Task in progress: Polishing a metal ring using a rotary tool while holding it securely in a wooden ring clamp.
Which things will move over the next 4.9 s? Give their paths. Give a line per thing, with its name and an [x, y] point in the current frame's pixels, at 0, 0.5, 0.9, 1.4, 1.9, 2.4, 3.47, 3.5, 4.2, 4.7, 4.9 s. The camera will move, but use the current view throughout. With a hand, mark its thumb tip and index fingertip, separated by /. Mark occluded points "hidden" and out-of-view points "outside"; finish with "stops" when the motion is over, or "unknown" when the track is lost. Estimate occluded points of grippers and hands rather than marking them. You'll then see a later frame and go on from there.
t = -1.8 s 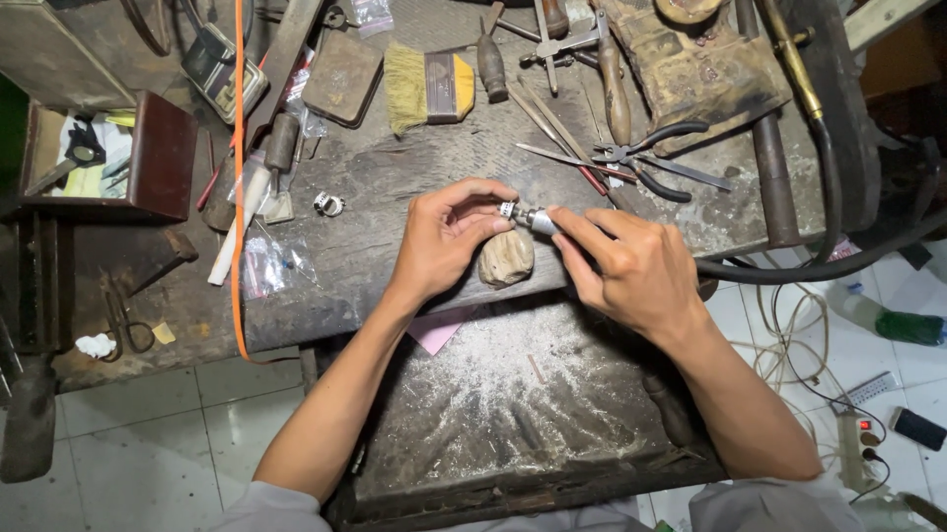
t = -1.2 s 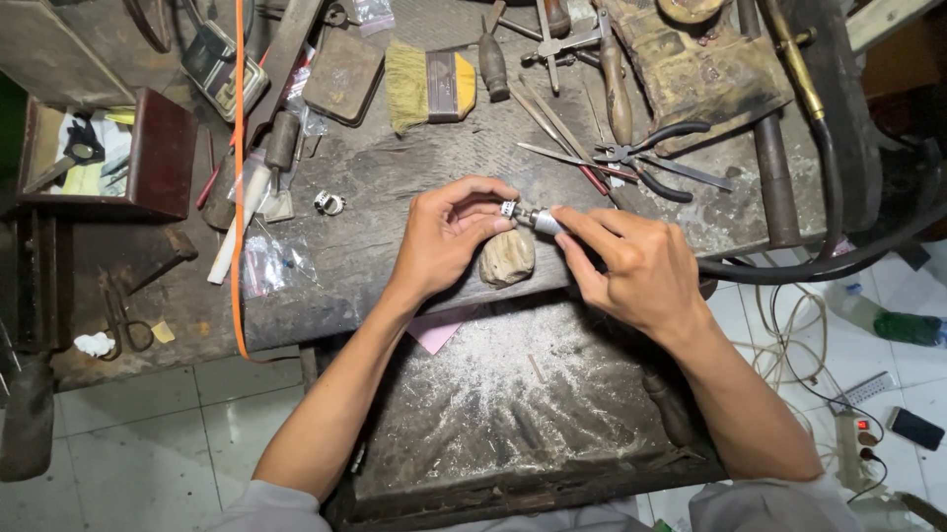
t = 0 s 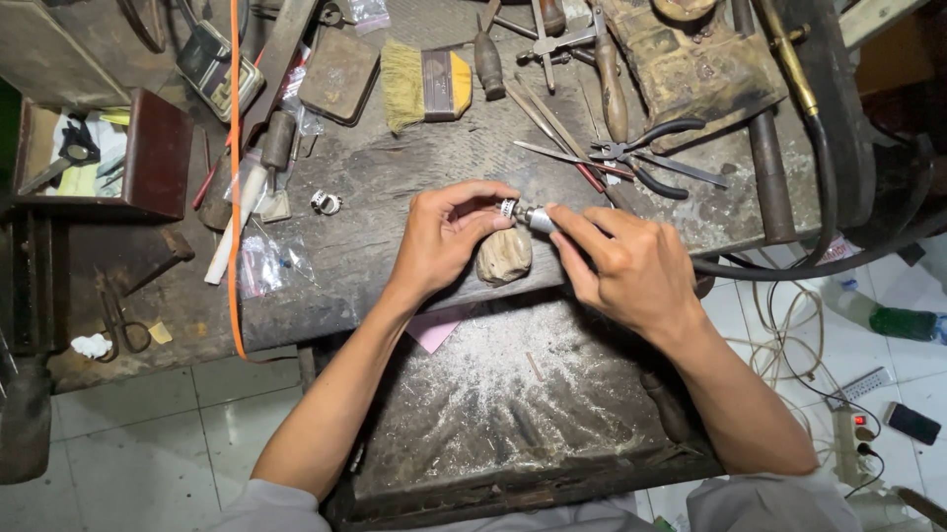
silver metal ring: [507, 208] [509, 209] [508, 209] [509, 205] [509, 208] [508, 209] [492, 188] [492, 188] [513, 206] stops
rotary tool handpiece with silver barrel: [543, 222] [541, 225] [540, 224] [549, 225] [547, 222] [544, 226] [566, 222] [565, 222] [548, 223] stops
left hand: [514, 218]/[512, 187] [513, 217]/[513, 191] [514, 218]/[516, 195] [513, 217]/[513, 183] [515, 219]/[514, 184] [513, 215]/[513, 190] [482, 186]/[494, 166] [480, 186]/[492, 167] [515, 216]/[515, 182] stops
right hand: [558, 235]/[552, 223] [556, 237]/[550, 226] [555, 238]/[549, 224] [560, 238]/[555, 224] [560, 236]/[554, 222] [557, 240]/[551, 224] [574, 235]/[571, 219] [573, 235]/[571, 219] [558, 237]/[554, 220] stops

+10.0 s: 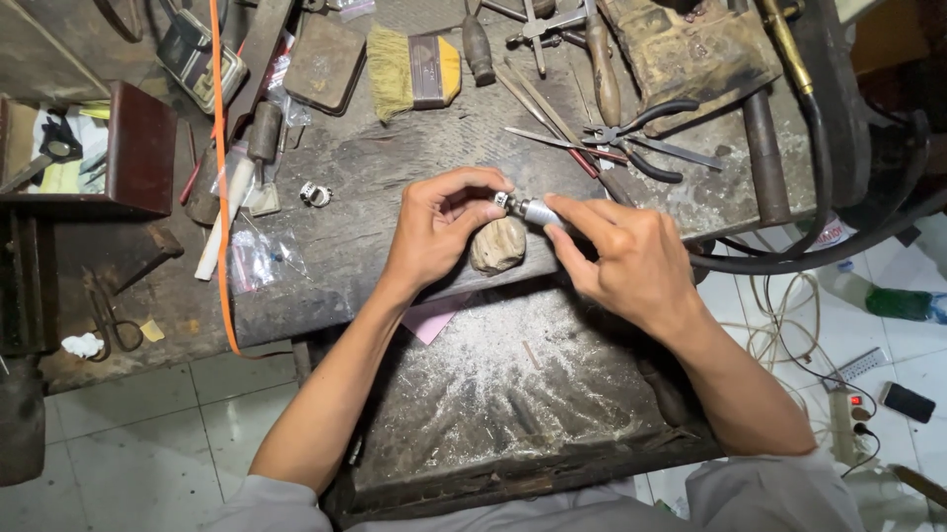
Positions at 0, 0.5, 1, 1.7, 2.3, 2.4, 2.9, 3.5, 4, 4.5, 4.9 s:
rotary tool handpiece with silver barrel: [542, 214] [565, 210] [565, 207] [560, 208] [562, 208] [564, 207] [563, 211] [565, 213] [551, 213] stops
right hand: [551, 229]/[547, 211] [570, 223]/[565, 202] [566, 215]/[561, 191] [564, 218]/[555, 200] [568, 220]/[560, 200] [570, 218]/[561, 198] [569, 223]/[560, 201] [573, 226]/[570, 206] [561, 229]/[559, 211] stops

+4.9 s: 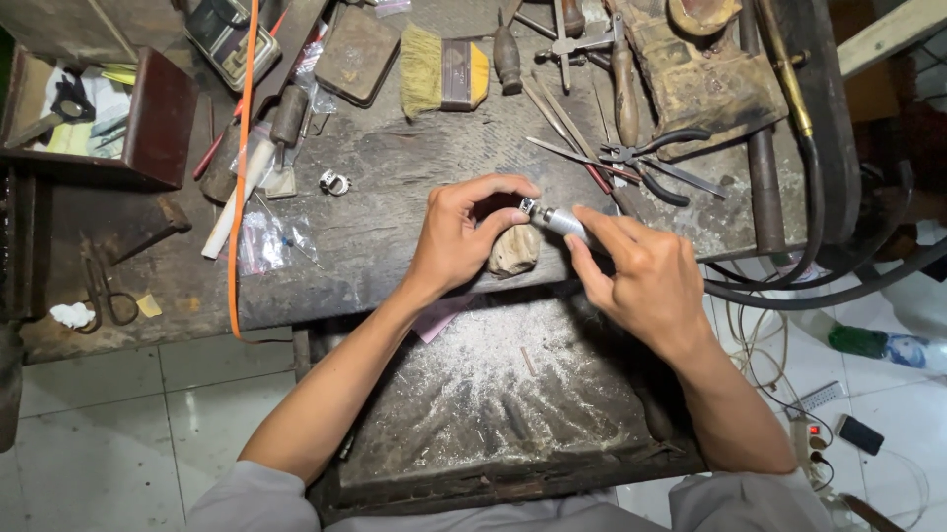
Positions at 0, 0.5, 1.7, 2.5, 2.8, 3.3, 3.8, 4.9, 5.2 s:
silver metal ring: [527, 205] [527, 205] [522, 188] [517, 183] [512, 182] [525, 191] [532, 202] [526, 198] [527, 195]
rotary tool handpiece with silver barrel: [567, 223] [565, 223] [611, 223] [600, 221] [596, 222] [582, 222] [570, 224] [579, 225] [588, 222]
left hand: [531, 210]/[533, 192] [531, 211]/[533, 193] [522, 197]/[525, 167] [517, 194]/[520, 162] [500, 182]/[519, 164] [526, 208]/[529, 170] [533, 212]/[539, 184] [528, 206]/[534, 178] [532, 209]/[533, 174]
right hand: [574, 240]/[573, 221] [571, 239]/[570, 220] [612, 234]/[615, 215] [600, 232]/[607, 215] [598, 233]/[603, 216] [583, 235]/[587, 215] [575, 239]/[577, 218] [582, 245]/[582, 223] [591, 240]/[594, 219]

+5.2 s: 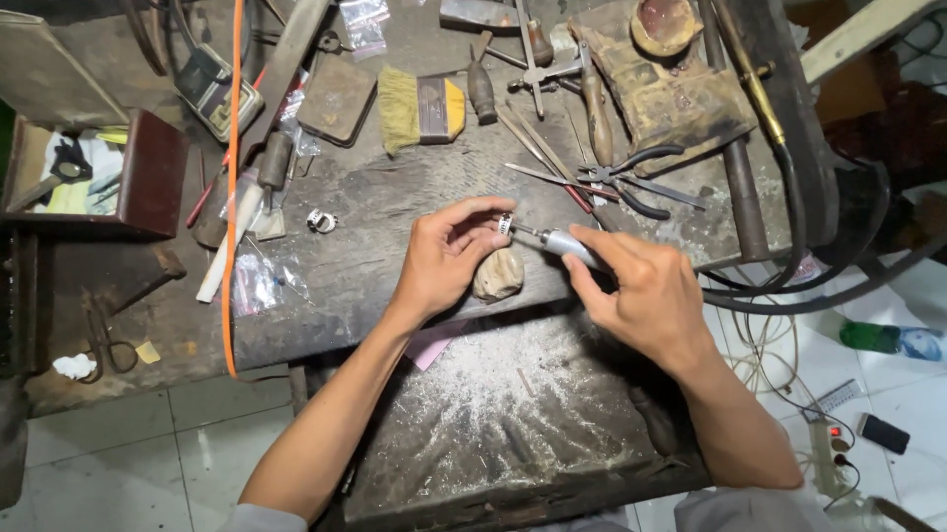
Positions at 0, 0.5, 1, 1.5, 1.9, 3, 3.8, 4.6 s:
rotary tool handpiece with silver barrel: [567, 245] [546, 250] [563, 253] [547, 249] [590, 251] [587, 241] [584, 237] [558, 251]
right hand: [571, 263]/[572, 242] [552, 266]/[551, 248] [567, 270]/[567, 249] [552, 265]/[550, 245] [590, 263]/[587, 243] [585, 253]/[589, 233] [585, 249]/[581, 227] [563, 264]/[559, 242]

